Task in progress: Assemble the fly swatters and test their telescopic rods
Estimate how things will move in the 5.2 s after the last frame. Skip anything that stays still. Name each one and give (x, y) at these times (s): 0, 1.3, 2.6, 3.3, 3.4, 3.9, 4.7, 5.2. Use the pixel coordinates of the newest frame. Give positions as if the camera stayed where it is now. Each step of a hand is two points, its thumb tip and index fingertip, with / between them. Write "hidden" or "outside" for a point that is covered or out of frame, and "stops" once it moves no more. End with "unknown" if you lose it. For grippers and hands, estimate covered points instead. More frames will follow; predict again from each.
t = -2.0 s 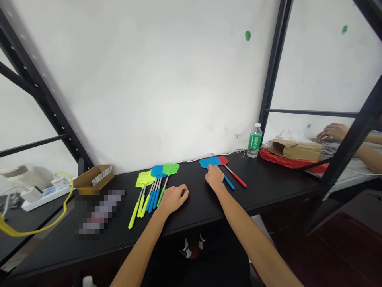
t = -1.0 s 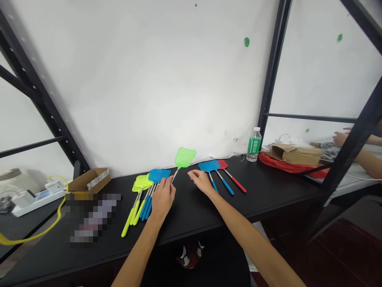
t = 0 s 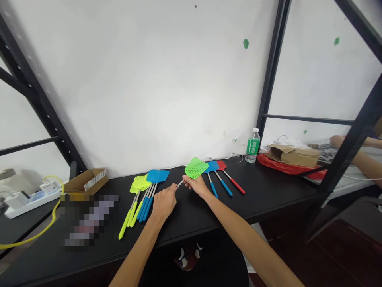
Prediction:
green telescopic fly swatter: (183, 181) (187, 175) (188, 174) (191, 167) (189, 169) (182, 176) stops
left hand: (174, 190)/(177, 188) (171, 185)/(170, 185) (171, 185)/(171, 184) (172, 186)/(174, 180) (177, 188)/(178, 186) (172, 175)/(171, 188) (173, 177)/(169, 189) (167, 181)/(160, 191)
right hand: (184, 175)/(185, 179) (194, 166)/(194, 170) (193, 166)/(190, 173) (203, 162)/(200, 167) (201, 162)/(197, 167) (195, 166)/(190, 172) (195, 166)/(192, 172) (203, 160)/(201, 167)

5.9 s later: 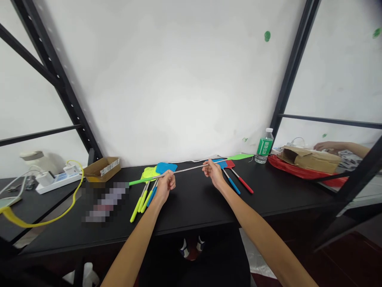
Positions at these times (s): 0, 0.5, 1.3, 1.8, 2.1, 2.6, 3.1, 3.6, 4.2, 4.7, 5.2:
green telescopic fly swatter: (191, 168) (189, 171) (187, 168) (179, 168) (180, 168) (176, 170) (169, 171) (167, 169) (182, 169) stops
left hand: (173, 172)/(170, 179) (175, 172)/(170, 183) (161, 172)/(155, 183) (148, 167)/(145, 179) (168, 163)/(168, 174) (162, 167)/(161, 176) (174, 168)/(171, 177) (166, 166)/(164, 174) (170, 166)/(174, 174) (162, 167)/(165, 175) (167, 168)/(167, 179)
right hand: (210, 159)/(204, 165) (208, 159)/(204, 166) (220, 154)/(217, 161) (222, 155)/(217, 161) (220, 156)/(215, 162) (220, 156)/(215, 162) (212, 159)/(208, 162) (214, 159)/(211, 161) (230, 157)/(223, 161) (232, 159)/(225, 162) (227, 158)/(220, 164)

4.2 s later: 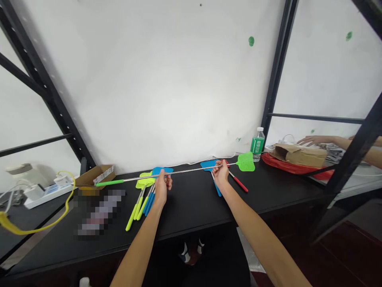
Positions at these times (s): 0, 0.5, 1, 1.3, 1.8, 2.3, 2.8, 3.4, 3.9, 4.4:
green telescopic fly swatter: (178, 172) (178, 173) (177, 173) (172, 174) (168, 172) (170, 174) (180, 173) (182, 172) (186, 172) (194, 168)
left hand: (165, 170)/(170, 178) (157, 172)/(161, 179) (162, 172)/(163, 184) (160, 172)/(162, 184) (154, 174)/(155, 183) (162, 171)/(163, 184) (148, 177)/(149, 185) (164, 173)/(165, 185) (170, 172)/(172, 183) (155, 175)/(156, 184)
right hand: (224, 158)/(217, 162) (226, 160)/(220, 163) (222, 158)/(215, 166) (215, 158)/(207, 164) (225, 156)/(220, 166) (227, 155)/(219, 160) (233, 156)/(227, 162) (217, 157)/(210, 161) (217, 156)/(209, 161) (228, 158)/(218, 162)

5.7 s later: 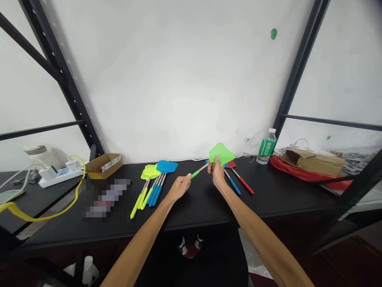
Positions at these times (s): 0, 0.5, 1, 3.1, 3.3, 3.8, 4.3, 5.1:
green telescopic fly swatter: (204, 167) (208, 166) (208, 166) (213, 174) stops
blue telescopic fly swatter: (163, 180) (163, 180) (163, 180) (163, 180) (167, 174) (174, 177) (197, 169) (195, 172)
left hand: (190, 175)/(183, 188) (193, 176)/(194, 185) (194, 178)/(193, 185) (147, 208)/(151, 198) (170, 178)/(166, 176) (171, 179)/(169, 181) (196, 174)/(195, 176) (194, 175)/(193, 176)
right hand: (218, 156)/(208, 162) (214, 156)/(209, 162) (212, 157)/(208, 163) (208, 175)/(205, 172) (206, 174)/(204, 172) (204, 172)/(200, 172) (202, 163)/(199, 166) (198, 166)/(197, 169)

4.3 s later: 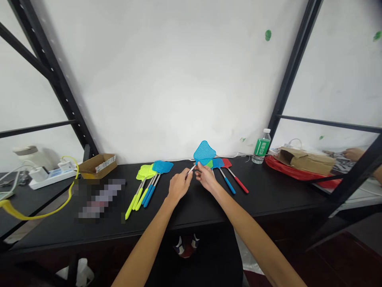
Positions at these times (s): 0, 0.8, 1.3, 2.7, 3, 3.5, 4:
left hand: (192, 174)/(191, 176) (190, 176)/(189, 177) (188, 176)/(188, 175) (187, 177)/(187, 177) (184, 176)/(184, 175) (185, 178)/(187, 173) (187, 175)/(187, 176)
right hand: (198, 163)/(195, 166) (194, 167)/(193, 169) (196, 165)/(193, 166) (199, 164)/(201, 166) (205, 161)/(207, 162) (194, 166)/(190, 169) (196, 164)/(191, 170)

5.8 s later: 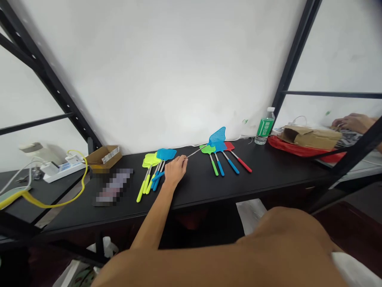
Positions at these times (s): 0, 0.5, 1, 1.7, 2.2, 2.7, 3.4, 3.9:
left hand: (186, 161)/(186, 160) (188, 162)/(187, 160) (187, 161)/(186, 161) (188, 160)/(186, 161) (187, 159)/(187, 158) (188, 159)/(187, 157) (179, 159)/(179, 157) (181, 159)/(181, 157)

